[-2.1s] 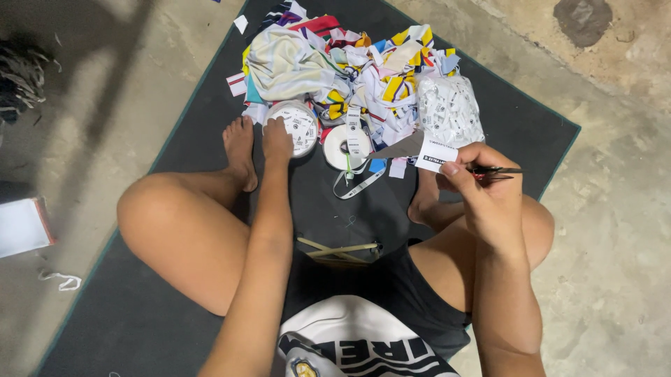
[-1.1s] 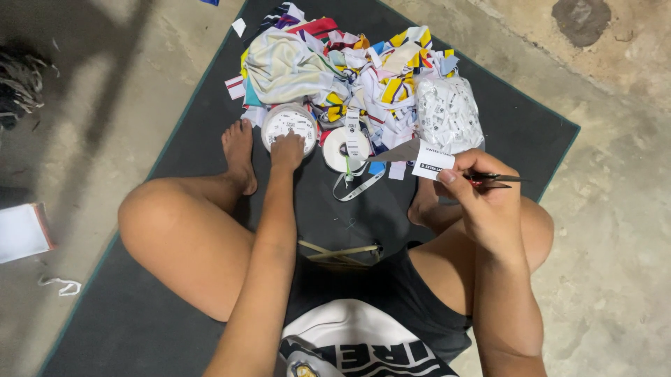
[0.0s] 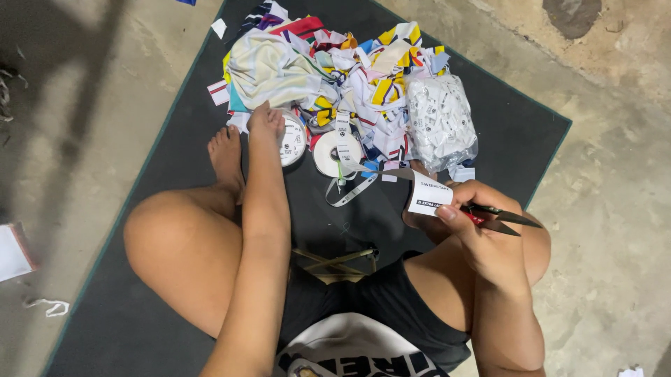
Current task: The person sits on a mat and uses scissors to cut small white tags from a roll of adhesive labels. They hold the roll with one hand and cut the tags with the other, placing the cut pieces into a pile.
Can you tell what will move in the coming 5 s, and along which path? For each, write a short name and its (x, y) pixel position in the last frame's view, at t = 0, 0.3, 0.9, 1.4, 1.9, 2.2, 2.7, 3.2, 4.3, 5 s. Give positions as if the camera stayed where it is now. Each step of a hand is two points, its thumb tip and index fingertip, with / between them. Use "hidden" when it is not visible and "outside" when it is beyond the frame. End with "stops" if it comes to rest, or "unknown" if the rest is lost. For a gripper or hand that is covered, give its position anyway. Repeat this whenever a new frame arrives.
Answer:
red and green thread snips: (489, 217) (491, 218) (488, 218) (487, 216) (478, 206) (480, 208) (485, 212) (482, 205) (486, 204) (484, 199)
white printed label strip: (419, 186) (422, 188) (421, 187) (420, 186) (409, 179) (411, 181) (415, 182) (417, 177) (417, 175) (413, 173)
left hand: (267, 100)/(271, 108) (267, 104)/(271, 114) (264, 103)/(269, 118) (277, 136)/(265, 131) (260, 139)/(254, 128) (295, 151)/(295, 138) (275, 121)/(263, 117) (264, 107)/(259, 110) (253, 109)/(257, 110) (278, 128)/(276, 132)
right hand: (442, 202)/(445, 216) (447, 204)/(449, 218) (442, 203)/(448, 214) (444, 201)/(449, 214) (433, 191)/(437, 202) (435, 194)/(439, 204) (439, 197)/(444, 209) (437, 197)/(442, 207) (437, 197)/(441, 206) (439, 191)/(442, 195)

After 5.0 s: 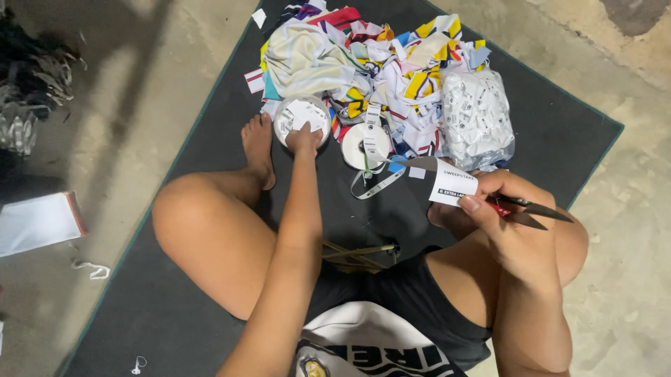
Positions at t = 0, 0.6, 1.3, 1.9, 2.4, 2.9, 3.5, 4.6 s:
red and green thread snips: (515, 209) (515, 204) (509, 203) (509, 199) (505, 199) (504, 198) (499, 197) (504, 187)
white printed label strip: (440, 176) (440, 173) (435, 171) (435, 168) (433, 168) (430, 167) (428, 168) (431, 163)
left hand: (307, 123)/(305, 127) (288, 136)/(276, 127) (315, 132)/(308, 142) (288, 135)/(265, 117) (294, 133)/(291, 128) (320, 129)/(317, 126) (303, 130)/(285, 115) (315, 122)/(300, 110)
right hand: (467, 197)/(470, 201) (466, 190)/(471, 198) (460, 185)/(463, 198) (459, 183)/(463, 195) (455, 182)/(461, 195) (454, 182)/(458, 195) (451, 181)/(456, 194) (452, 175)/(455, 183)

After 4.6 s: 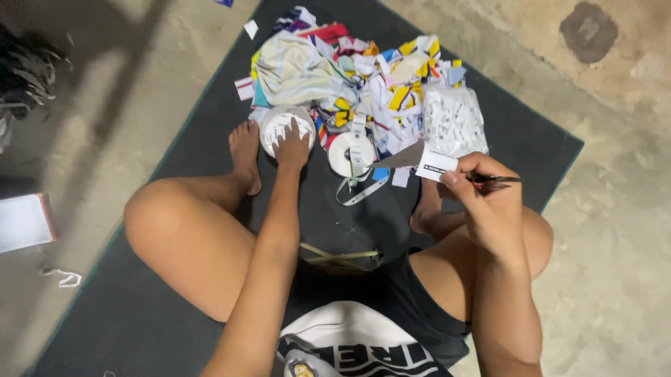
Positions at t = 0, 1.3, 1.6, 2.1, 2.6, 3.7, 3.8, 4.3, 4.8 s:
red and green thread snips: (488, 181) (468, 142) (508, 94) (513, 80) (536, 83) (480, 108) (480, 108) (477, 107) (510, 101)
white printed label strip: (423, 160) (424, 98) (423, 87) (425, 101) (437, 95) (446, 115) (447, 115) (447, 114) (438, 100)
left hand: (306, 131)/(292, 119) (428, 93)/(428, 65) (421, 89)/(411, 29) (420, 94)/(428, 39) (434, 105)/(443, 44) (442, 130)/(458, 72) (442, 131)/(459, 74) (442, 131)/(461, 73) (437, 113)/(444, 51)
right hand: (441, 170)/(444, 179) (432, 144)/(435, 141) (476, 114)/(495, 114) (503, 101)/(503, 86) (513, 88)/(520, 86) (474, 106)/(489, 113) (475, 107)/(489, 116) (473, 108)/(485, 117) (492, 110)/(511, 104)

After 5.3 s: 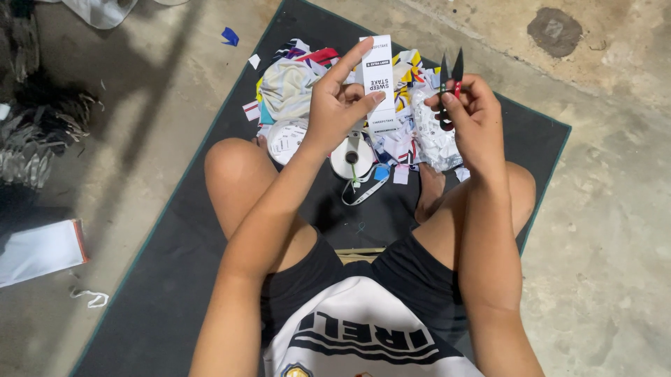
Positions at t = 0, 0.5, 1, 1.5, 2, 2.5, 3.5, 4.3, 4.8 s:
red and green thread snips: (450, 88) (451, 89) (456, 91) (430, 98) (429, 98) (426, 98) stops
white printed label strip: (379, 84) (378, 81) (391, 95) (397, 105) (398, 106) stops
left hand: (383, 95)/(369, 42) (381, 93)/(366, 42) (395, 110)/(386, 56) (398, 117)/(398, 68) (399, 120)/(400, 68) (397, 119)/(399, 67) (399, 123)/(407, 76) stops
right hand: (445, 95)/(447, 89) (453, 92)/(444, 86) (448, 90)/(454, 95) (421, 91)/(436, 98) (428, 100)/(438, 98) (424, 101)/(435, 98) (421, 97)/(432, 99) stops

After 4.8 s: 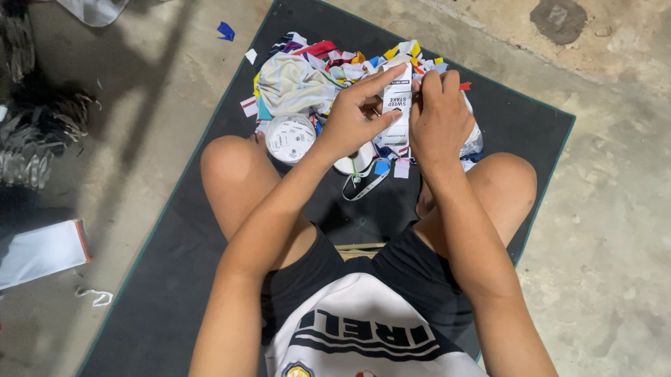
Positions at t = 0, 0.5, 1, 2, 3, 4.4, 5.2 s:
red and green thread snips: (421, 92) (421, 92) (421, 93) (421, 94) (420, 95) (452, 82) (462, 90)
white printed label strip: (396, 105) (396, 104) (397, 105) (396, 107) (396, 109) (400, 81) (423, 84)
cut white printed tag: hidden hidden hidden hidden hidden (394, 124) (394, 104)
left hand: (397, 116)/(403, 66) (398, 117)/(404, 66) (398, 118)/(404, 67) (397, 120)/(404, 68) (397, 121)/(405, 71) (398, 120)/(405, 68) (397, 101)/(391, 67)

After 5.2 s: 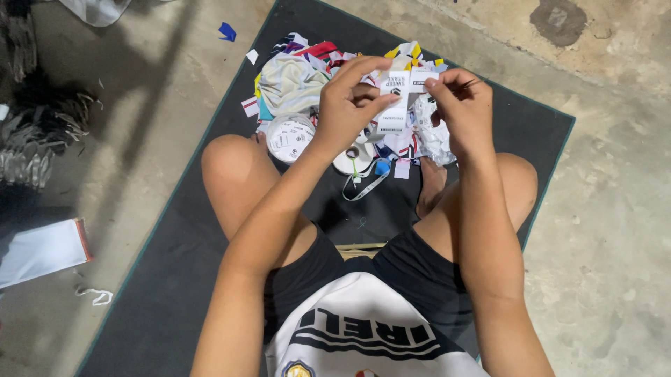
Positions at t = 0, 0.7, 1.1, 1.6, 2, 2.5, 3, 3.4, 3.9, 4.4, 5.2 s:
red and green thread snips: (461, 88) (462, 92) (461, 95) (453, 92) (453, 96) (438, 103) (409, 130) (409, 125) (421, 120) (433, 95) (417, 100)
white printed label strip: (423, 82) (406, 96) (404, 95) (395, 90) (396, 94) (391, 107) (373, 106) (374, 102) (374, 99) (375, 100) (384, 107)
cut white printed tag: (393, 102) (309, 127) (288, 134) (299, 133) (288, 136) hidden hidden hidden hidden hidden hidden
left hand: (397, 98)/(391, 64) (308, 54)/(311, 53) (298, 127)/(285, 133) (313, 130)/(287, 124) (312, 145)/(301, 145) (371, 73)/(377, 57) (368, 94)/(361, 64) (371, 97)/(365, 62) (372, 101)/(369, 65) (373, 106)/(373, 66) (380, 114)/(378, 71)
right hand: (429, 79)/(435, 90) (428, 83)/(431, 93) (424, 84)/(429, 90) (414, 82)/(420, 91) (416, 89)/(421, 95) (401, 104)/(406, 108) (382, 134)/(384, 133) (389, 131)/(391, 130) (396, 121)/(397, 115) (425, 100)/(432, 88) (412, 102)/(418, 96)

